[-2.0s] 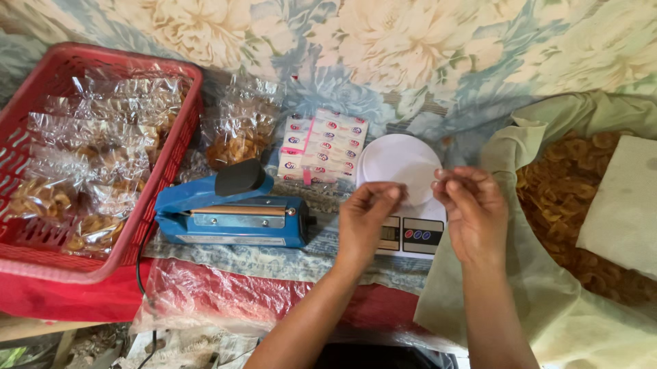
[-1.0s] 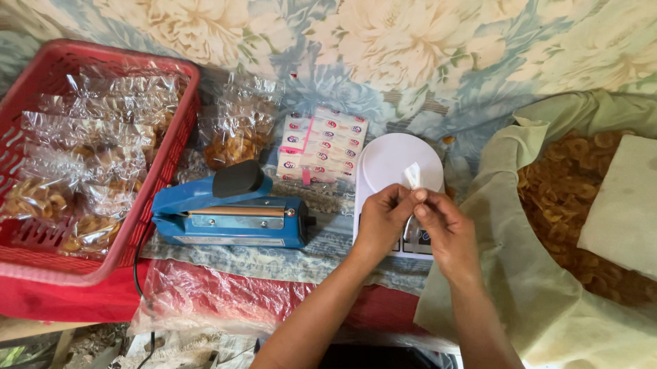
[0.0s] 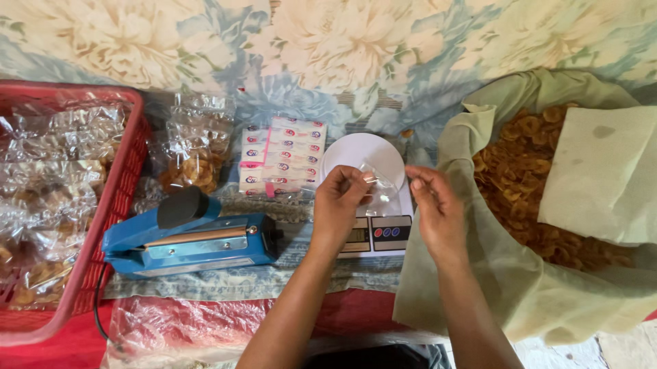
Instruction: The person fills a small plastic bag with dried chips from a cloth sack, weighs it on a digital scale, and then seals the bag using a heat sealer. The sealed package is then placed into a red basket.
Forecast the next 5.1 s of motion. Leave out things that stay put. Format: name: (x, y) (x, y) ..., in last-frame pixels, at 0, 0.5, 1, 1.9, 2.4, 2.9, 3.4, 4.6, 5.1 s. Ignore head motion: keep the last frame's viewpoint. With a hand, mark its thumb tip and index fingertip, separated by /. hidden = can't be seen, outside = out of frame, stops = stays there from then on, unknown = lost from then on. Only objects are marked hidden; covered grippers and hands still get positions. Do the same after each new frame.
small clear plastic bag: (378, 188) (415, 174) (401, 171) (418, 150) (433, 144) (468, 148) (495, 134) (513, 127) (514, 122)
left hand: (368, 176)/(364, 181) (403, 173)/(391, 172) (392, 163)/(394, 163) (407, 168)/(411, 149) (418, 145)/(425, 127) (455, 124)/(447, 119) (476, 106)/(465, 107) (513, 114)/(498, 107) (495, 95)/(486, 103)
right hand: (415, 183)/(410, 171) (434, 160)/(432, 149) (399, 181)/(402, 149) (429, 139)/(437, 117) (440, 154)/(441, 145) (534, 126)/(527, 119) (524, 135)/(514, 124) (540, 121)/(535, 112) (522, 137)/(518, 130)

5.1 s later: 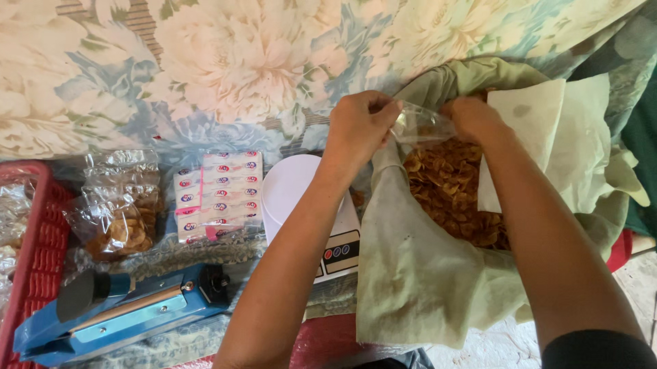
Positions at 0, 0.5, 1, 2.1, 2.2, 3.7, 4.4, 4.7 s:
small clear plastic bag: (422, 125) (421, 133) (422, 143) (407, 135) (412, 129) (422, 129) (429, 135) (418, 138)
left hand: (398, 103)/(394, 111) (402, 108)/(400, 115) (412, 114)/(405, 117) (400, 98)/(399, 110) (399, 98)/(399, 111) (399, 108)/(400, 113) (419, 99)/(415, 112) (417, 99)/(413, 110)
right hand: (450, 128)/(446, 121) (445, 142)/(442, 136) (436, 147)/(442, 146) (404, 126)/(412, 122) (412, 121)/(414, 118) (448, 116)/(449, 107) (441, 117)/(451, 107) (433, 127)/(445, 114)

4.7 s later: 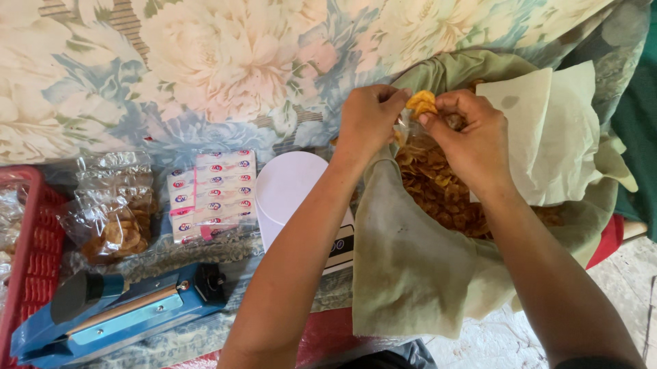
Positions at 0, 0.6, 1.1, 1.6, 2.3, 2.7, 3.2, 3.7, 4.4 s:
small clear plastic bag: (410, 131) (410, 122) (411, 120) (410, 128) (405, 138) (397, 119) (407, 132) stops
pinch of golden dried chips: (422, 104) (411, 131) (398, 146) (400, 146) hidden hidden hidden hidden hidden
pinch of golden dried chips: hidden hidden hidden hidden (417, 117) (398, 135) (400, 141) (398, 141) hidden
left hand: (407, 91)/(403, 103) (401, 92)/(401, 99) (397, 90)/(395, 99) (394, 99)/(394, 112) (398, 101)/(394, 110) (376, 96)/(374, 102) (393, 108)/(390, 114) (389, 108)/(388, 113) (386, 108)/(386, 119)
right hand: (424, 119)/(436, 105) (423, 124)/(433, 110) (442, 86)/(437, 68) (456, 123)/(450, 119) (421, 123)/(424, 112) (425, 83)/(426, 78) (461, 109)/(454, 99) (461, 114)/(449, 108) (460, 77)/(454, 71)

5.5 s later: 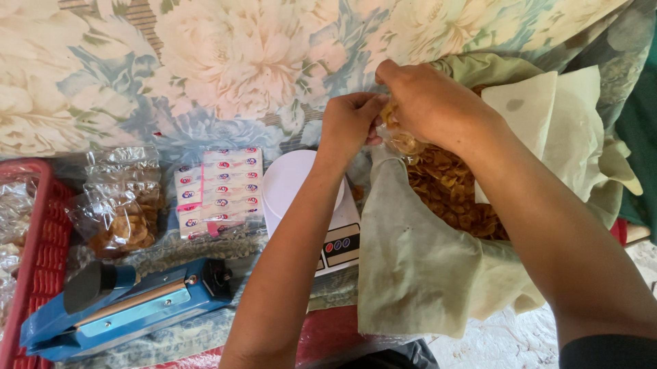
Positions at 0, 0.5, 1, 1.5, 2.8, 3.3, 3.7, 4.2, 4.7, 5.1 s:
small clear plastic bag: (402, 135) (408, 136) (420, 135) (413, 124) (389, 112) (407, 103) (422, 122) (431, 126) (419, 142) (421, 147)
pinch of golden dried chips: (390, 114) (407, 115) (423, 143) (416, 135) hidden hidden hidden hidden hidden hidden
left hand: (382, 97)/(388, 104) (404, 97)/(410, 102) (413, 95)/(417, 101) (389, 99)/(394, 103) (381, 78)/(377, 82) (398, 66)/(401, 76) (406, 94)/(409, 103) (414, 100)/(417, 109) (408, 112)/(408, 118) (410, 125)/(405, 118)
right hand: (403, 110)/(390, 81) (420, 113)/(415, 82) (429, 109)/(426, 70) (428, 101)/(426, 74) (401, 123)/(395, 95) (446, 100)/(442, 94) (444, 122)/(442, 117) (461, 102)/(459, 95) (446, 129)/(447, 116) (452, 114)/(454, 107)

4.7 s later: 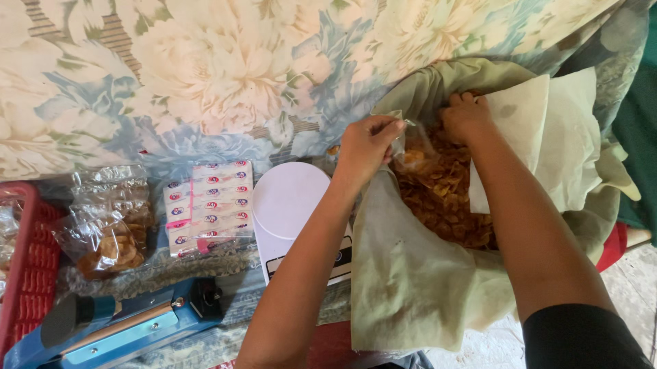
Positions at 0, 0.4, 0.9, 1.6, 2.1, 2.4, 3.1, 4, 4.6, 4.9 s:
small clear plastic bag: (414, 151) (416, 156) (422, 156) (419, 159) (419, 150) (415, 153) (415, 150) (361, 138) (306, 157) (286, 163)
pinch of golden dried chips: hidden hidden hidden (448, 115) (447, 88) (418, 135) (411, 144) hidden hidden hidden
left hand: (401, 121)/(402, 127) (404, 134)/(399, 127) (404, 147)/(407, 137) (403, 156)/(407, 145) (405, 147)/(406, 123) (401, 141)/(404, 119) (389, 139)/(392, 116) (329, 117)/(325, 75) (259, 139)/(249, 108) (240, 152)/(229, 126)
right hand: (442, 134)/(444, 120) (448, 118)/(450, 112) (467, 136)/(461, 120) (458, 115)/(453, 96) (458, 90)/(452, 71) (426, 136)/(414, 116) (438, 137)/(422, 120) (379, 131)/(382, 125) (322, 143)/(324, 135) (299, 156)/(299, 148)

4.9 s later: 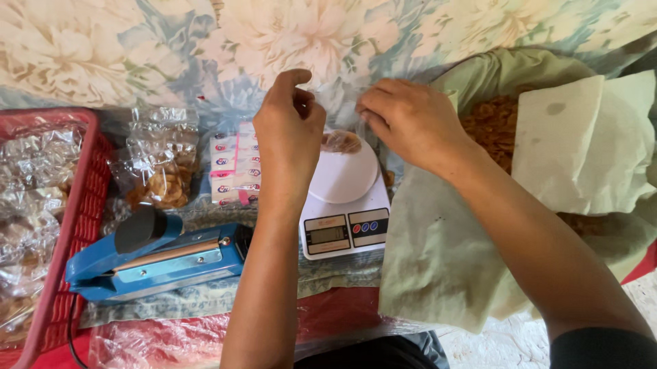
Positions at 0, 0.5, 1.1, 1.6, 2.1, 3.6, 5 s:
small clear plastic bag: (341, 125) (344, 157) (343, 143) stops
left hand: (310, 101)/(305, 74) (326, 148)/(314, 127) (330, 133)/(321, 118) (317, 146)/(305, 122) (335, 140)/(325, 119) (335, 134)/(326, 115) (325, 109)/(325, 114)
right hand: (366, 114)/(367, 105) (368, 159)/(351, 143) (364, 157)/(353, 146) (442, 90)/(437, 77) (483, 111)/(489, 100) (474, 136)/(474, 131) (348, 75)/(339, 64)

